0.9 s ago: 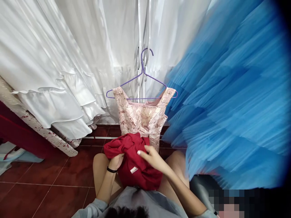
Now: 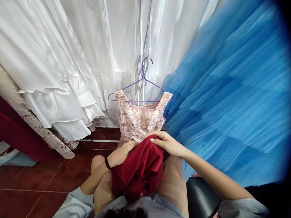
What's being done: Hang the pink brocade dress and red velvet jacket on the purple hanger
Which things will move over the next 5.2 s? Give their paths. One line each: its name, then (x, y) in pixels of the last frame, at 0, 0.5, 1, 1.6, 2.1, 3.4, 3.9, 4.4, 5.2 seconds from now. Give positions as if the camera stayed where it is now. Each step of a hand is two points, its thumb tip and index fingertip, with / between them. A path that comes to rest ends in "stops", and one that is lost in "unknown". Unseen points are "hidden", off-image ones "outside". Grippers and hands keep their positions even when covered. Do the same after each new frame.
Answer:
red velvet jacket: (138, 168) (136, 150) (117, 153) (83, 114) (123, 99) (120, 108) (120, 110) (133, 106) (142, 99)
left hand: (137, 150)/(144, 143) (110, 135)/(114, 132) (98, 124)/(97, 122) (71, 89)/(71, 91) (123, 78)/(124, 75) (131, 91)/(131, 92) (130, 91)/(130, 92) (133, 93)/(134, 92) (152, 105)/(152, 104)
right hand: (149, 139)/(144, 139) (149, 151)/(145, 142) (132, 145)/(137, 141) (105, 78)/(103, 79) (128, 62)/(127, 63) (148, 110)/(143, 109) (137, 113)/(135, 112) (177, 90)/(178, 89) (165, 103)/(164, 107)

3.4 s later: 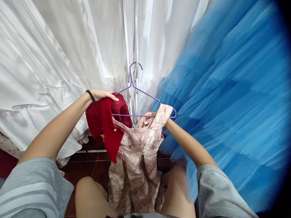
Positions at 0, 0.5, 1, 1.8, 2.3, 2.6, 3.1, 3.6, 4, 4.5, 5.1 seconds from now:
red velvet jacket: (108, 123) (106, 126) (124, 118) (133, 110) (137, 119) (135, 118) (135, 121) (133, 125) stops
left hand: (119, 102)/(120, 102) (117, 102)/(118, 103) (121, 104)/(123, 103) (145, 116)/(145, 113) (134, 124)/(136, 118) (132, 125)/(132, 124) (124, 122)/(132, 119) (122, 107)/(125, 102) (124, 89)/(123, 100) (121, 104)/(121, 106) (122, 117)/(123, 115)
right hand: (142, 121)/(136, 120) (128, 128)/(125, 126) (172, 96)/(173, 95) (159, 114)/(159, 118) (156, 130)/(156, 120) (168, 130)/(165, 128) (161, 137)/(163, 128) (137, 103)/(141, 91) (138, 91)/(144, 97) (150, 106)/(148, 104) (146, 122)/(147, 111)

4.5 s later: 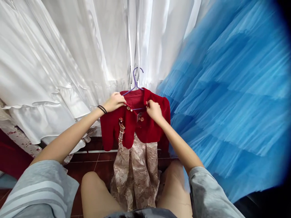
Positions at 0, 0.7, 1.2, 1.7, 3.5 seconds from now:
left hand: (125, 102)/(125, 104) (125, 114)/(126, 113) (136, 100)/(137, 102) (129, 113)/(127, 112) (116, 147)/(115, 143)
right hand: (150, 104)/(148, 102) (147, 119)/(147, 109) (124, 124)/(124, 119) (151, 140)/(151, 141) (151, 135)/(154, 129)

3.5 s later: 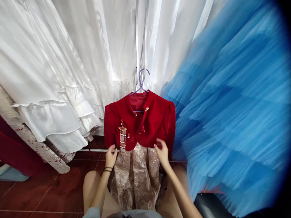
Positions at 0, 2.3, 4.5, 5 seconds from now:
pink brocade dress: (135, 165) (135, 165) (137, 182) (140, 176)
red velvet jacket: (140, 121) (189, 185) stops
left hand: (118, 149)/(117, 145) (106, 114)/(105, 110) unknown
right hand: (154, 139)/(157, 132) (215, 161)/(222, 172) (155, 165)/(156, 167) (166, 156)/(166, 153)

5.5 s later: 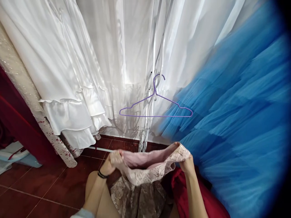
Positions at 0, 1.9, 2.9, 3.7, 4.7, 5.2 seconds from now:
pink brocade dress: (143, 179) (162, 178) (154, 185) (150, 164) (153, 207) (153, 207)
red velvet jacket: (200, 197) (200, 197) (200, 197) hidden (211, 209) (163, 194)
left hand: (123, 157)/(125, 156) (123, 109)/(121, 111) (127, 103)/(124, 104) (130, 146)/(128, 144) (128, 154)/(122, 149) (152, 151)/(152, 144)
right hand: (176, 150)/(176, 148) (197, 110)/(191, 105) (177, 107)/(179, 113) unknown

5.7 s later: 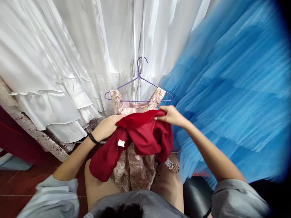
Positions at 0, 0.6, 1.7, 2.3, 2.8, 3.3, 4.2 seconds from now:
red velvet jacket: (135, 138) (137, 113) hidden (124, 125) (124, 154) (121, 155) (118, 153)
left hand: (120, 123)/(132, 118) (110, 102)/(104, 98) (114, 112)/(90, 87) (134, 139)/(130, 146) (120, 134)/(118, 139) (108, 133)/(108, 136) (102, 130)/(105, 133)
right hand: (154, 118)/(161, 117) (169, 84)/(168, 84) unknown

